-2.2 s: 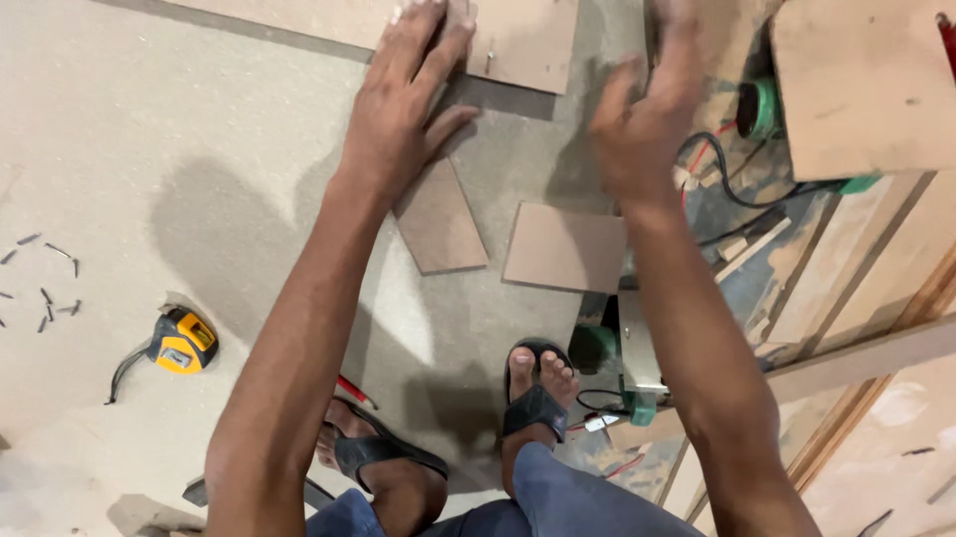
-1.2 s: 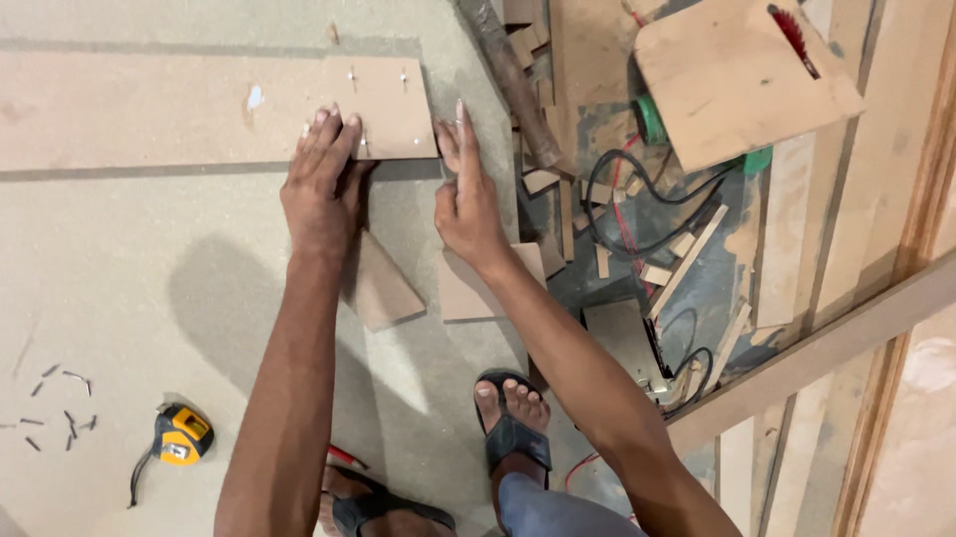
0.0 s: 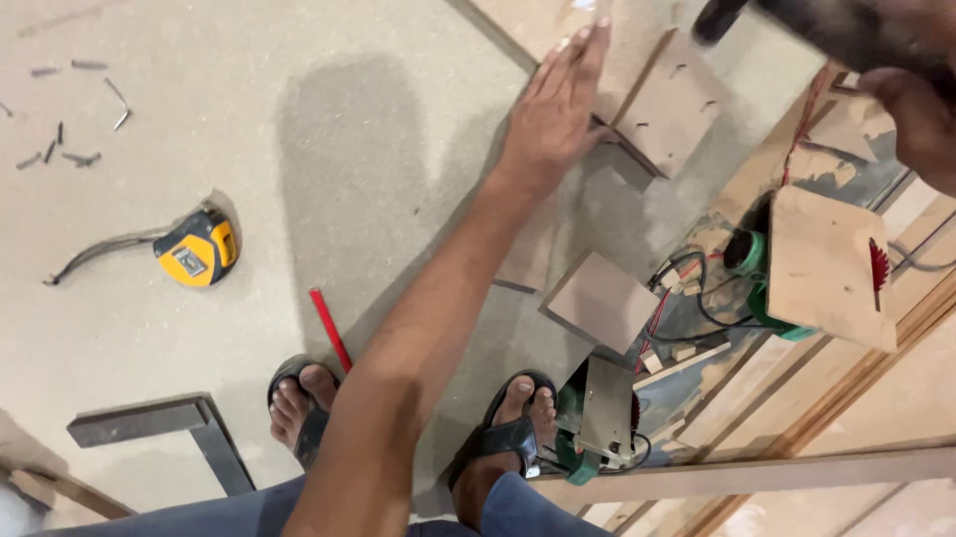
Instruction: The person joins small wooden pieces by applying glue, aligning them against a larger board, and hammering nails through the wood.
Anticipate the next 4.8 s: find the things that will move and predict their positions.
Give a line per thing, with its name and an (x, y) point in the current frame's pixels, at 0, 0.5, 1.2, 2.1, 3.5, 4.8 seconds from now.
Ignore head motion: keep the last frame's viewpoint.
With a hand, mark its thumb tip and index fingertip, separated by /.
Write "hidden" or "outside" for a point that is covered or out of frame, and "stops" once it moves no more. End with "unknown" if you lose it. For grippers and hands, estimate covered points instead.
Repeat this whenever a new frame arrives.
ball-peen hammer with wooden handle: (822, 27) (663, 79) (647, 70) (782, 30) (801, 197) (801, 197)
left hand: (616, 135)/(599, 21) (599, 105)/(584, 8) (615, 144)/(572, 11) (614, 126)/(569, 22) (608, 130)/(644, 90) (614, 135)/(649, 90)
right hand: (838, 83)/(829, 34) (743, 90)/(686, 54) (738, 64)/(676, 48) (835, 66)/(788, 13) (666, 176)/(749, 162) (647, 176)/(741, 154)

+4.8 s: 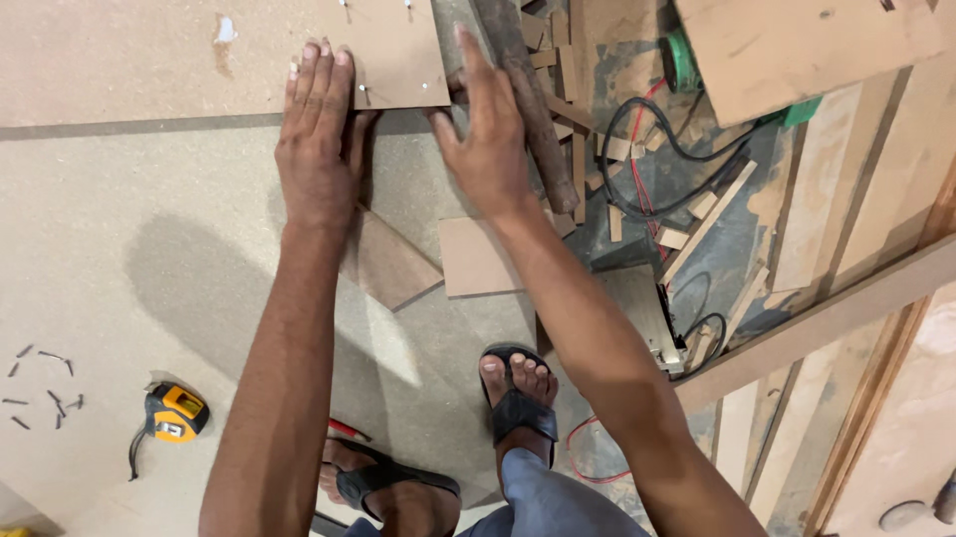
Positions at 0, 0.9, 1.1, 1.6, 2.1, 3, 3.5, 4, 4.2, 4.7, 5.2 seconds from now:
ball-peen hammer with wooden handle: (512, 67) (512, 67) (511, 44) (517, 47) (517, 65) stops
right hand: (434, 118)/(469, 37) (501, 80)/(528, 8) (520, 63)/(535, 22) (513, 101)/(531, 64) (429, 87)/(487, 6) (417, 68)/outside (441, 150)/(491, 74) (425, 91)/(484, 10) (415, 64)/outside (413, 72)/outside (416, 74)/outside

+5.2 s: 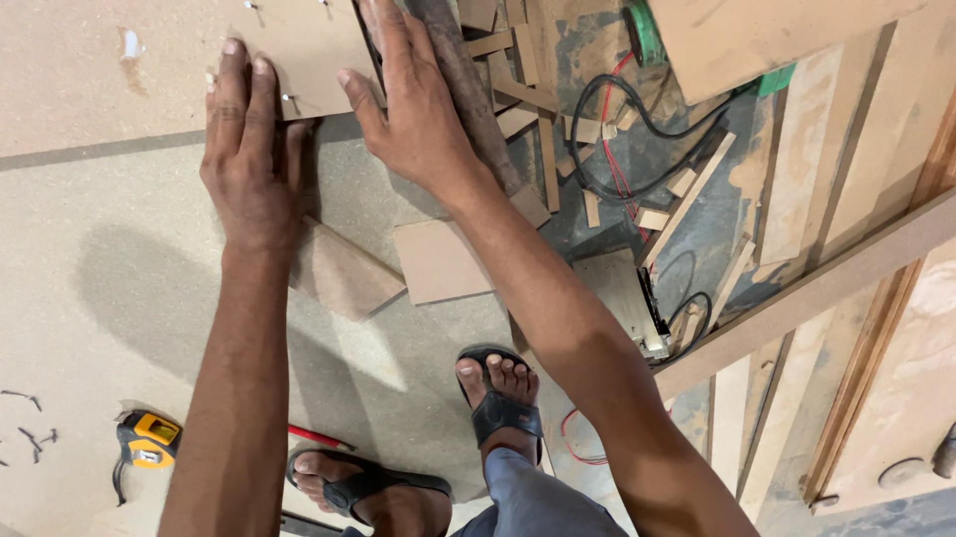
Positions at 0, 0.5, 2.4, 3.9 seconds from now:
left hand: (314, 116)/(266, 59) (240, 52)/(233, 18) outside outside
right hand: (346, 75)/outside (341, 73)/outside (343, 79)/outside (382, 172)/(412, 74)

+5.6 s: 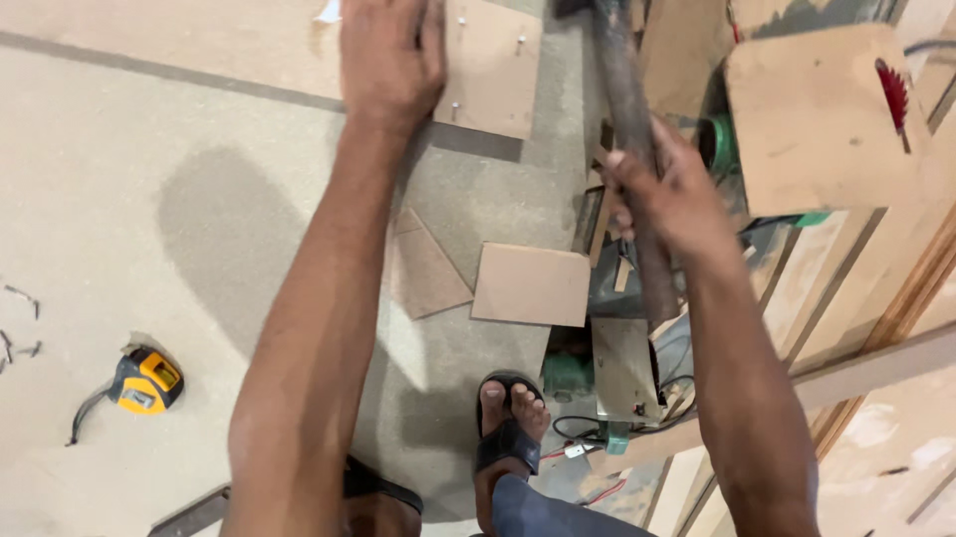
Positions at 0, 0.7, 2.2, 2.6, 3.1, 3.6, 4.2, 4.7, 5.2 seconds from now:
ball-peen hammer with wooden handle: (629, 119) (685, 65) (588, 35) stops
long wooden board: (209, 33) (209, 33) (65, 3) outside (115, 29) (159, 27) (115, 15) outside (92, 21)
small wooden block with nails: (485, 69) (485, 69) (420, 108) (364, 204) (453, 101) (465, 70) (463, 80) (461, 69) (456, 114)
left hand: (433, 1)/outside outside (321, 188)/outside (273, 271)/(274, 44) (378, 146)/outside outside (400, 3)/outside (419, 6)/outside (375, 38)/(368, 26)
right hand: (612, 159)/(616, 124) (620, 197)/(637, 183) (556, 139)/(460, 136) (419, 115)/(300, 105) (706, 51)/(655, 6) (568, 74)/(603, 24) (572, 86)/(617, 23) (555, 84)/(606, 15) (475, 180)/(493, 53)

